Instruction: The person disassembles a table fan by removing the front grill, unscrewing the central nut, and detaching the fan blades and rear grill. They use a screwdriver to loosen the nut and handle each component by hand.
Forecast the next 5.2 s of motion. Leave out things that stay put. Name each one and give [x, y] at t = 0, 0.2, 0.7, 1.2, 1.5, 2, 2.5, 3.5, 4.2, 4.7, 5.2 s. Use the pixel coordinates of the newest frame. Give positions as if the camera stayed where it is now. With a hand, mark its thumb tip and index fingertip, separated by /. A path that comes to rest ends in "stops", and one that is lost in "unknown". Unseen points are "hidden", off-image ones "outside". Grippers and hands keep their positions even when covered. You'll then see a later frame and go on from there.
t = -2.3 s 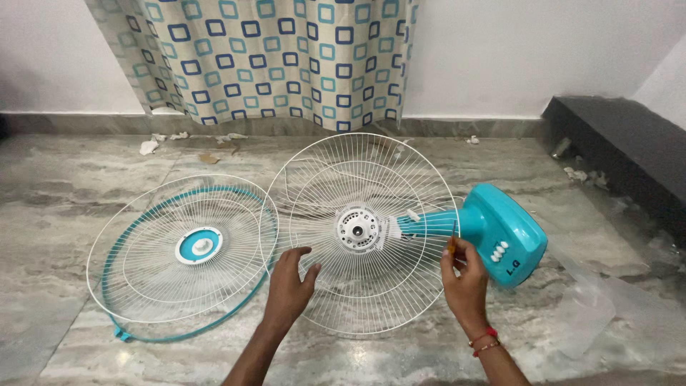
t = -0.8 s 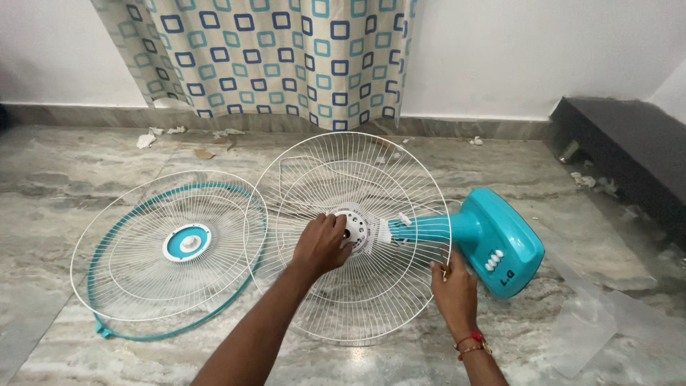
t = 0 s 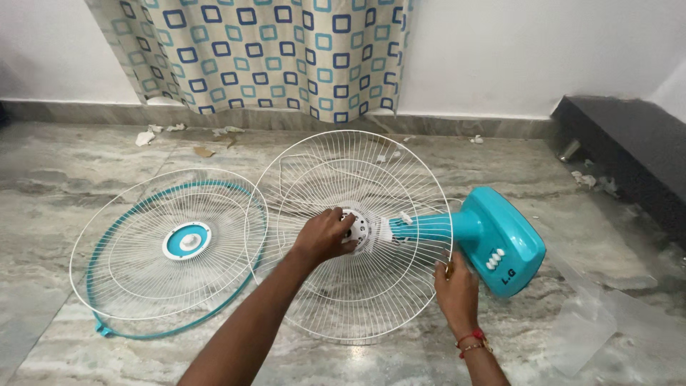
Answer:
left hand: [353, 241]/[351, 219] [357, 240]/[351, 219] [366, 232]/[347, 217] [361, 234]/[340, 223] [348, 235]/[356, 216] [359, 236]/[351, 218] [350, 244]/[347, 219] [359, 240]/[350, 216] [358, 221]/[338, 226] [346, 242]/[364, 222] [353, 238]/[354, 221]
right hand: [438, 262]/[444, 255] [439, 262]/[445, 255] [440, 262]/[444, 254] [436, 259]/[445, 259] [441, 257]/[450, 242] stops

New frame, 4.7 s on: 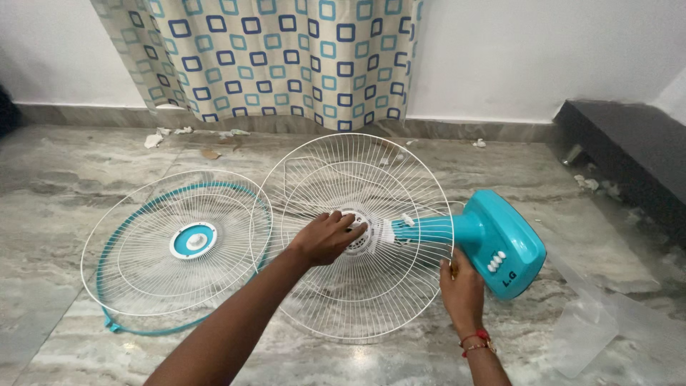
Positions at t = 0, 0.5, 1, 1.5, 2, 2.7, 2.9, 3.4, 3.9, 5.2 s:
left hand: [348, 243]/[366, 224] [354, 240]/[356, 223] [363, 237]/[345, 225] [351, 242]/[359, 221] [358, 246]/[346, 229] [354, 251]/[356, 226] [348, 244]/[353, 223] [362, 242]/[340, 232] [351, 233]/[356, 225] [364, 241]/[348, 224]

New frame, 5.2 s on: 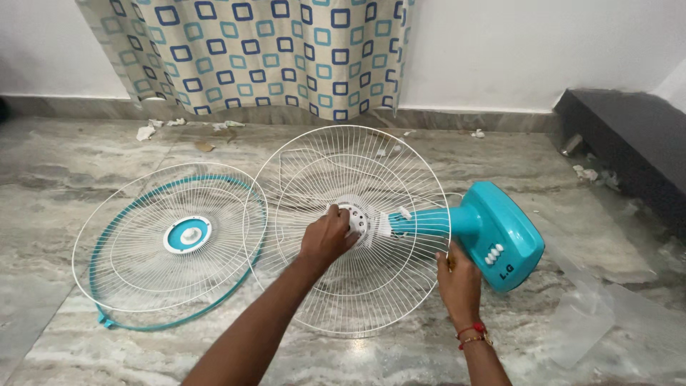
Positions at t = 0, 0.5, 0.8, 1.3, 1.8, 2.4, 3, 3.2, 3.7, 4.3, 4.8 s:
left hand: [359, 233]/[343, 216] [348, 238]/[350, 214] [349, 230]/[348, 217] [356, 236]/[335, 227] [341, 222]/[345, 216] [360, 235]/[334, 227] [352, 235]/[352, 216] [357, 231]/[339, 218] [346, 236]/[352, 218] [353, 225]/[342, 234] [357, 217]/[333, 230]

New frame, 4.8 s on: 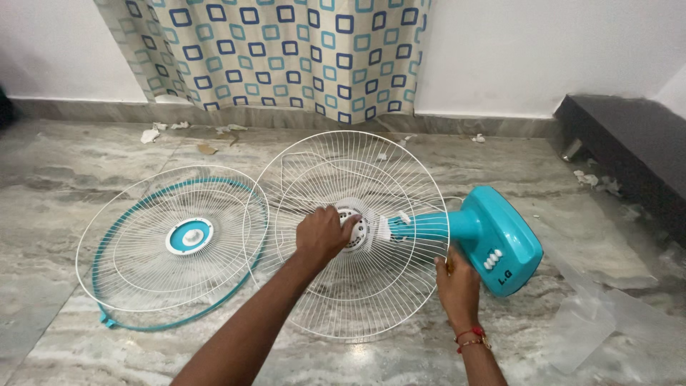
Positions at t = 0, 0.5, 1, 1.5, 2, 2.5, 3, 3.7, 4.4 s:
left hand: [356, 221]/[332, 234] [351, 235]/[341, 226] [360, 227]/[335, 245] [343, 237]/[348, 221] [358, 239]/[331, 231] [343, 236]/[347, 222] [355, 240]/[330, 233] [357, 238]/[337, 238] [352, 243]/[343, 223]

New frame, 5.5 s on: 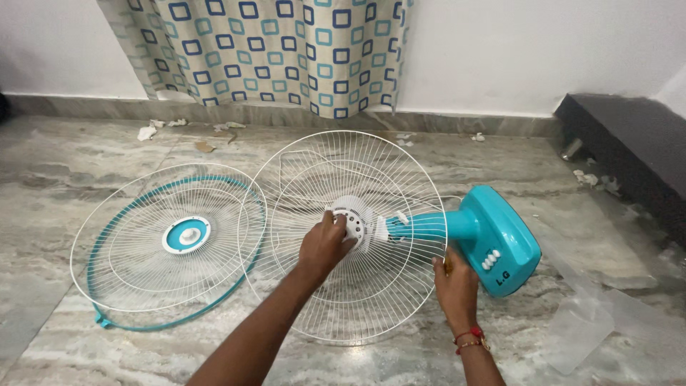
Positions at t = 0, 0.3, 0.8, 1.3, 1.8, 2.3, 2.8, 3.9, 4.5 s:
yellow-handled screwdriver: [447, 266] [446, 266] [444, 266] [443, 265] [445, 266] [448, 270] [451, 278] [485, 347] hidden
left hand: [354, 242]/[342, 220] [356, 228]/[338, 228] [346, 237]/[349, 222] [339, 218]/[332, 224] [362, 255]/[342, 216] [332, 267]/[320, 228] [330, 263]/[317, 227] [322, 263]/[313, 234] [302, 258]/[289, 230]
right hand: [434, 259]/[439, 247] [433, 259]/[439, 246] [432, 258]/[439, 245] [431, 259]/[437, 248] [434, 257]/[440, 249] [430, 260]/[444, 246] [442, 272]/[448, 262] [476, 347]/[488, 337] [445, 263]/[455, 250]

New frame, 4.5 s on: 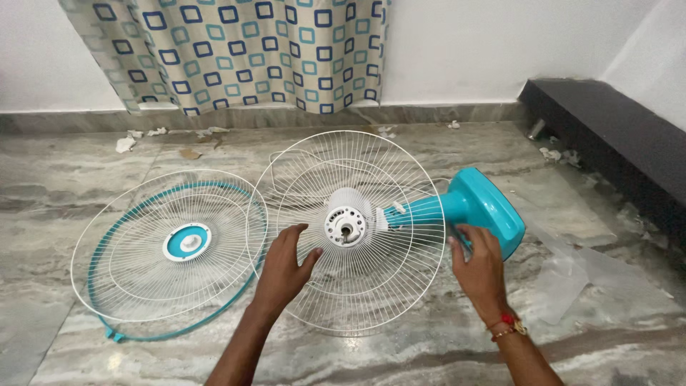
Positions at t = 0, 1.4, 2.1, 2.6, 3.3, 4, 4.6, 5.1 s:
white plastic lock nut: [346, 229] [343, 240] [353, 246] [379, 243] [507, 240] [599, 249] [576, 251] [570, 252]
left hand: [321, 251]/[305, 226] [337, 283]/[331, 235] [334, 283]/[329, 236] [334, 270]/[318, 226] [376, 270]/[364, 230] [444, 236]/[442, 199] [445, 236]/[452, 202] [447, 238]/[450, 206]
right hand: [452, 240]/[460, 228] [343, 256]/[341, 228] [352, 262]/[355, 231] [375, 257]/[385, 227] [503, 253]/[509, 226] [589, 257]/[604, 239] [568, 257]/[583, 245] [570, 259]/[583, 246]

